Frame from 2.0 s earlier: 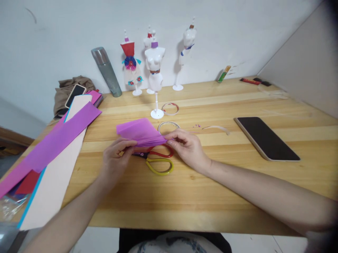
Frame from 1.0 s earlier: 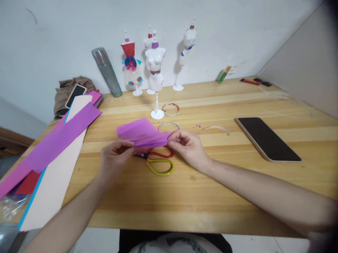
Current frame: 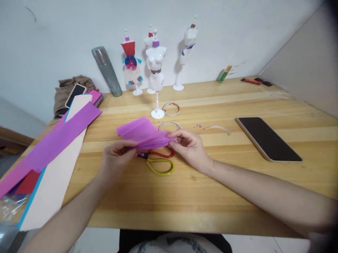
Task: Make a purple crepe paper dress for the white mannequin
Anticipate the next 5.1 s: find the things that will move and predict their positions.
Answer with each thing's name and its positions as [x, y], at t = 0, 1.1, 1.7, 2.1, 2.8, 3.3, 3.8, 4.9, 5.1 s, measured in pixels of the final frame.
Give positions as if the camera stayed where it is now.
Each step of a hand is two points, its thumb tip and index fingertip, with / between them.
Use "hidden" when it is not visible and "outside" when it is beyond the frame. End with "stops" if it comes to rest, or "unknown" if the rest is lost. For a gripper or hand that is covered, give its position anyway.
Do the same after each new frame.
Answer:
right hand: [168, 143]/[168, 139] [168, 141]/[164, 137] [169, 140]/[164, 140] [168, 140]/[166, 139] [168, 141]/[166, 138] [168, 141]/[164, 139] [167, 141]/[169, 142] [168, 142]/[174, 143] [168, 142]/[175, 143]

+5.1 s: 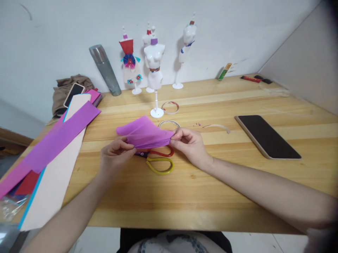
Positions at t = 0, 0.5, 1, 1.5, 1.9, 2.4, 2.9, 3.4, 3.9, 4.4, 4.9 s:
left hand: [136, 149]/[133, 149] [138, 149]/[133, 149] [136, 148]/[135, 147] [134, 145]/[137, 139] [133, 144]/[137, 142] [134, 145]/[137, 144] [136, 147]/[132, 145] [135, 147]/[130, 147] [136, 146]/[131, 146] [135, 147]/[129, 147] [135, 144]/[135, 139]
right hand: [168, 141]/[174, 142] [169, 142]/[174, 143] [168, 141]/[168, 138] [169, 140]/[162, 136] [168, 140]/[162, 138] [167, 139]/[165, 139] [166, 140]/[168, 140] [166, 142]/[170, 142] [167, 142]/[170, 143] [167, 143]/[170, 144] [167, 141]/[164, 138]

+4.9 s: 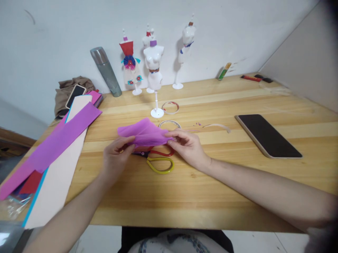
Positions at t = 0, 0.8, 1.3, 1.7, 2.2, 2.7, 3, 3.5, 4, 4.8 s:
pleated purple crepe paper piece: [145, 134] [143, 134] [143, 134] [143, 133] [145, 134] [145, 135] [145, 135] [147, 128] [142, 108] [147, 109]
left hand: [135, 144]/[135, 139] [135, 144]/[135, 144] [136, 145]/[135, 146] [136, 145]/[132, 145] [135, 146]/[132, 145] [139, 147]/[133, 147] [137, 145]/[132, 145] [133, 134]/[128, 132] [127, 101]/[122, 101] [134, 105]/[132, 100]
right hand: [167, 141]/[164, 138] [167, 140]/[164, 141] [168, 139]/[166, 141] [166, 140]/[169, 141] [167, 142]/[171, 143] [168, 142]/[171, 144] [166, 142]/[169, 143] [168, 129]/[174, 130] [168, 98]/[174, 99] [170, 98]/[175, 99]

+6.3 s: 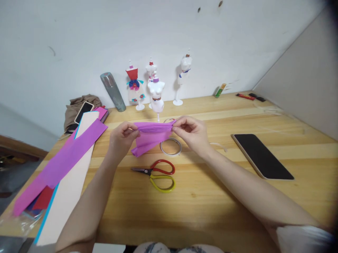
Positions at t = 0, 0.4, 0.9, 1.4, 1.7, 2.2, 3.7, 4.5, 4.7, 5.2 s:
left hand: [139, 132]/[136, 131] [141, 132]/[138, 132] [140, 133]/[137, 133] [139, 131]/[141, 126] [139, 131]/[144, 128] [138, 131]/[140, 130] [139, 130]/[136, 128] [138, 131]/[135, 130] stops
right hand: [171, 128]/[174, 129] [172, 126]/[175, 128] [170, 127]/[174, 127] [171, 126]/[167, 121] [172, 126]/[168, 124] [171, 127]/[167, 126] [170, 127]/[170, 127] [172, 126]/[173, 127] stops

